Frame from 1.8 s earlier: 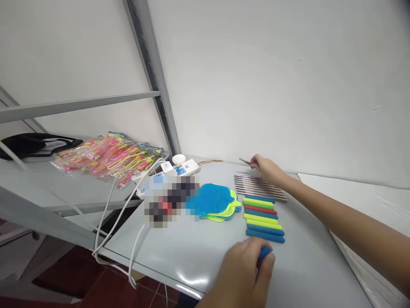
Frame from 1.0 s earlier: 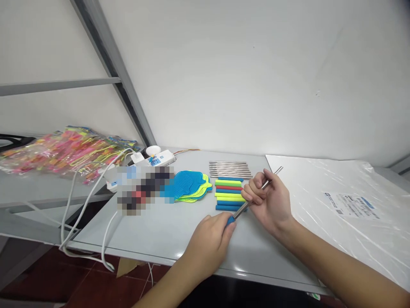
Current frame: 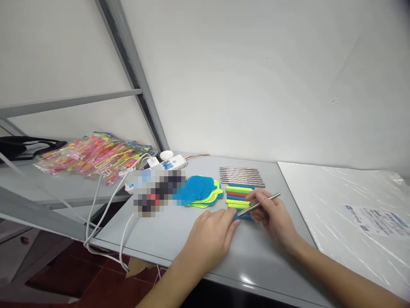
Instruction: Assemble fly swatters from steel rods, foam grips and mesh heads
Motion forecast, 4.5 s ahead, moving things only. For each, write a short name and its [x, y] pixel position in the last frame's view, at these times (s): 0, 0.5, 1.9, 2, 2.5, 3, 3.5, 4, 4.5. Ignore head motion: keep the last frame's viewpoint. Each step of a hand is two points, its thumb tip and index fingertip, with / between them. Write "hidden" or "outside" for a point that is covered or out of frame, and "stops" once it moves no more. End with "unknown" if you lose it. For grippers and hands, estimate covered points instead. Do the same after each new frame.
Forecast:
telescopic steel rod: [258, 204] [235, 184] [259, 185] [259, 185] [256, 197] [185, 233] [188, 210] [250, 201] [251, 207]
blue foam grip: [235, 217] hidden hidden hidden hidden [174, 294] [179, 265] [228, 231] [235, 228]
blue mesh swatter head: [199, 188] [199, 188] [199, 188] [199, 188] [199, 188] [188, 193] [191, 189] [286, 171] [276, 184]
left hand: [237, 221]/[237, 219] [233, 185]/[229, 186] [252, 194]/[244, 195] [251, 193]/[244, 195] [257, 202]/[253, 210] [184, 223]/[194, 231] [187, 200]/[194, 210] [258, 189]/[257, 207] [257, 195]/[267, 210]
right hand: [258, 192]/[248, 201] [250, 195]/[251, 200] [262, 186]/[263, 182] [264, 184]/[265, 181] [257, 189]/[257, 195] [187, 212]/[183, 193] [202, 189]/[200, 187] [283, 175]/[286, 189] [275, 187]/[284, 205]

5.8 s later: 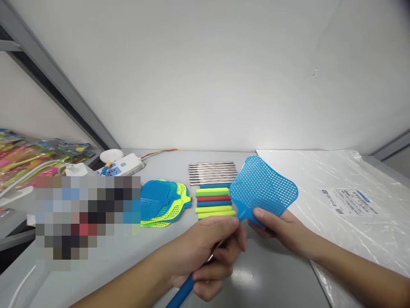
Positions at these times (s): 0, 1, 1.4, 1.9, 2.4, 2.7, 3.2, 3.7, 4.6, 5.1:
telescopic steel rod: [218, 247] [239, 228] [252, 234] [242, 229] [244, 234] [243, 239] [237, 240] [232, 256] [239, 247] [224, 226]
blue foam grip: [181, 293] [208, 270] [219, 269] [218, 261] [217, 267] [218, 271] [210, 276] [198, 299] [205, 298] [200, 300]
blue mesh swatter head: [263, 190] [275, 183] [316, 158] [287, 180] [292, 184] [285, 189] [278, 189] [283, 204] [291, 198] [276, 218]
left hand: [237, 220]/[243, 245] [242, 222]/[251, 246] [245, 235]/[243, 257] [237, 222]/[248, 253] [240, 230]/[251, 258] [243, 235]/[254, 262] [242, 229]/[256, 249] [249, 235]/[256, 267] [249, 235]/[255, 253] [250, 222]/[248, 217]
right hand: [254, 209]/[266, 230] [260, 194]/[275, 227] [303, 157]/[312, 183] [266, 193]/[279, 225] [270, 196]/[279, 229] [264, 206]/[279, 239] [256, 210]/[270, 244] [249, 221]/[261, 247] [262, 209]/[265, 248] [244, 253]/[235, 271]

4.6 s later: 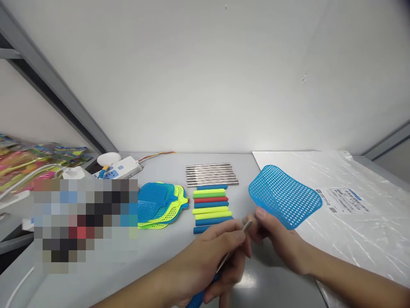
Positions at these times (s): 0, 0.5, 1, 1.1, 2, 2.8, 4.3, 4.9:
telescopic steel rod: [234, 246] [219, 225] [233, 232] [238, 235] [242, 237] [234, 245] [233, 250] [238, 207]
blue foam grip: [201, 295] [196, 297] [199, 304] [200, 305] outside outside [189, 299] [257, 269]
blue mesh swatter head: [283, 197] [269, 215] [271, 182] [269, 188] [273, 189] [269, 197] [290, 199] [216, 142]
left hand: [244, 233]/[250, 250] [244, 220]/[243, 216] [241, 220]/[251, 246] [245, 225]/[253, 253] [248, 234]/[259, 264] [246, 231]/[239, 261] [245, 232]/[251, 261] [231, 188]/[245, 189]
right hand: [256, 207]/[260, 246] [238, 250]/[231, 269] [257, 196]/[256, 206] [253, 199]/[251, 211] [255, 200]/[253, 213] [243, 213]/[241, 219] [249, 219]/[257, 244] [237, 218]/[234, 211]

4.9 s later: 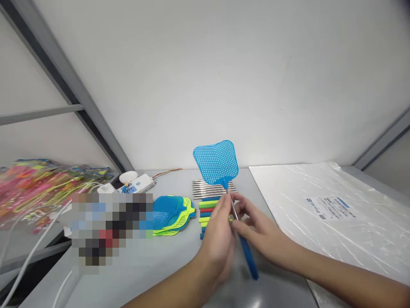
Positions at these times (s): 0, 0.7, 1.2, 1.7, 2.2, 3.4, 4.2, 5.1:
telescopic steel rod: [234, 210] [259, 258] [254, 267] [259, 265] [234, 242] [243, 257] [241, 275] [239, 281]
blue mesh swatter head: [217, 162] [203, 214] [196, 225] [118, 252] outside [157, 269] outside hidden
left hand: [228, 195]/[239, 196] [225, 230]/[241, 215] [234, 246]/[254, 255] [178, 223]/[193, 238] [198, 222]/[203, 244] [160, 247]/[155, 231] [140, 299]/[139, 306] outside
right hand: [233, 218]/[231, 214] [282, 289]/[263, 284] [267, 285]/[254, 284] [291, 293]/[276, 287] [253, 260]/[252, 253] [266, 278]/[258, 273] [266, 298]/[253, 291] [269, 304]/[256, 296]

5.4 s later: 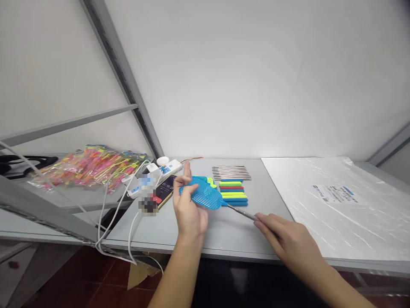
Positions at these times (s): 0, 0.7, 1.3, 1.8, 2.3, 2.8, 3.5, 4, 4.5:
telescopic steel rod: [243, 213] [250, 211] [249, 219] [251, 221] [245, 218] [245, 217] [249, 221] [246, 215] [240, 206]
blue mesh swatter head: [203, 194] [217, 187] [217, 193] [221, 196] [200, 191] [215, 195] [217, 194] [218, 189] [210, 183]
left hand: [196, 184]/[190, 184] [222, 188]/[219, 179] [234, 203]/[241, 203] [237, 205]/[242, 206] [218, 197]/[222, 196] [231, 203]/[237, 204] [242, 210]/[241, 205] [242, 207]/[241, 203] [233, 197]/[231, 194]
right hand: [260, 225]/[255, 221] [259, 222]/[253, 214] [253, 226]/[249, 227] [251, 223]/[242, 222] [254, 226]/[253, 225] [252, 227]/[244, 218] [250, 226]/[251, 234] [246, 218]/[244, 230] [242, 210]/[240, 214]

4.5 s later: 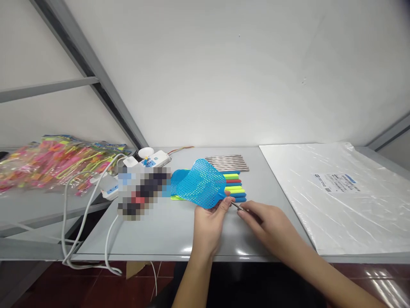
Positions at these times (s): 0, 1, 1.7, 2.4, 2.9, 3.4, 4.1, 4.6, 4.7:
telescopic steel rod: [239, 207] [246, 222] [233, 222] [222, 222] [213, 221] [218, 220] [214, 209] [231, 181] [234, 176]
blue mesh swatter head: [202, 184] [208, 202] [210, 205] [178, 200] [151, 203] [160, 202] [148, 182] [153, 139] [159, 132]
left hand: [230, 198]/[228, 193] [241, 217]/[247, 208] [233, 217]/[234, 204] [207, 214]/[217, 210] [174, 207]/[190, 197] [188, 209]/[203, 206] [202, 199]/[216, 206] [215, 167]/[230, 169] [236, 167]/[249, 177]
right hand: [242, 213]/[238, 216] [250, 231]/[245, 238] [249, 238]/[244, 248] [230, 231]/[233, 242] [237, 236]/[246, 244] [243, 238]/[244, 246] [235, 222]/[239, 229] [273, 211]/[279, 218] [273, 205]/[279, 211]

